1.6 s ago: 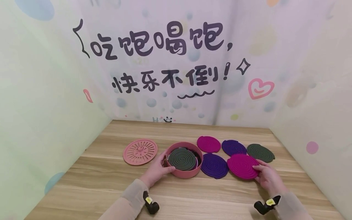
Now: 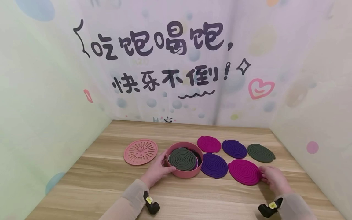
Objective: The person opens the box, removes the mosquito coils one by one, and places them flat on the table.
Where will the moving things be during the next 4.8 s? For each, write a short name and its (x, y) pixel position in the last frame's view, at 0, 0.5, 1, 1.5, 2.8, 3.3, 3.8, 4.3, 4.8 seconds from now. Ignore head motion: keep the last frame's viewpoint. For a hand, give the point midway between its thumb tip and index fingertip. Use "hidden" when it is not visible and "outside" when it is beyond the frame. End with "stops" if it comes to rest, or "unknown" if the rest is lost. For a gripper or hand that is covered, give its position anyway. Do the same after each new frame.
right hand: (258, 167) (260, 168) (260, 168) (260, 163) (192, 141) (187, 145) stops

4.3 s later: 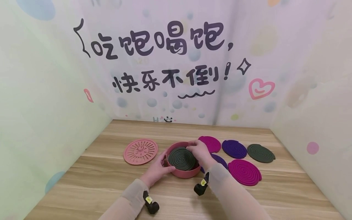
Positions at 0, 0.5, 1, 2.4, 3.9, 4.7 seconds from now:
dark green mosquito coil: (182, 159) (182, 158) (181, 158) (181, 157) (184, 151) (208, 149)
right hand: (187, 145) (188, 146) (187, 147) (185, 149) (191, 144) (215, 143)

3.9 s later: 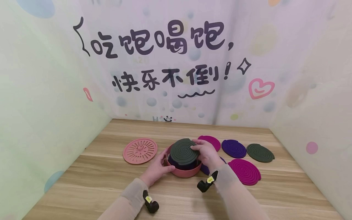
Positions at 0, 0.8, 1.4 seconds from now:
dark green mosquito coil: (184, 151) (208, 149) (233, 155)
right hand: (191, 143) (215, 142) (239, 149)

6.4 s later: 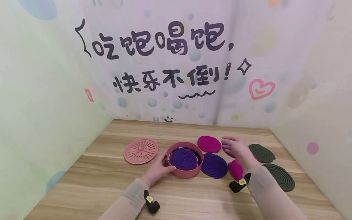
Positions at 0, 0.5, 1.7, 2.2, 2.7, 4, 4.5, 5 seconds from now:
right hand: (222, 139) (198, 139) (185, 147) stops

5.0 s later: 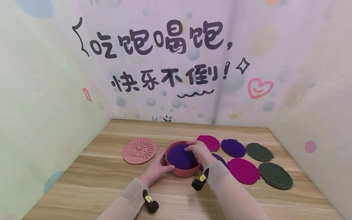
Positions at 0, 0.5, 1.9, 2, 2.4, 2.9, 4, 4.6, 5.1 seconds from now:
dark blue mosquito coil: (181, 156) (181, 157) (181, 156) (181, 156) (183, 153) (188, 151) (218, 159) (229, 178) (230, 193)
right hand: (185, 147) (185, 147) (186, 147) (186, 147) (189, 144) (196, 143) (225, 152) (233, 168) (233, 180)

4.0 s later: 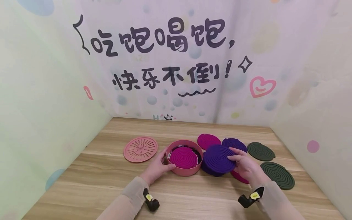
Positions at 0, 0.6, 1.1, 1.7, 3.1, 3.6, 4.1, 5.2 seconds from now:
dark blue mosquito coil: (219, 159) (231, 177) (233, 192) (234, 195) (230, 196) (224, 198) stops
right hand: (226, 151) (234, 167) (234, 179) (237, 185) (239, 184) (240, 184) (243, 183) (186, 145)

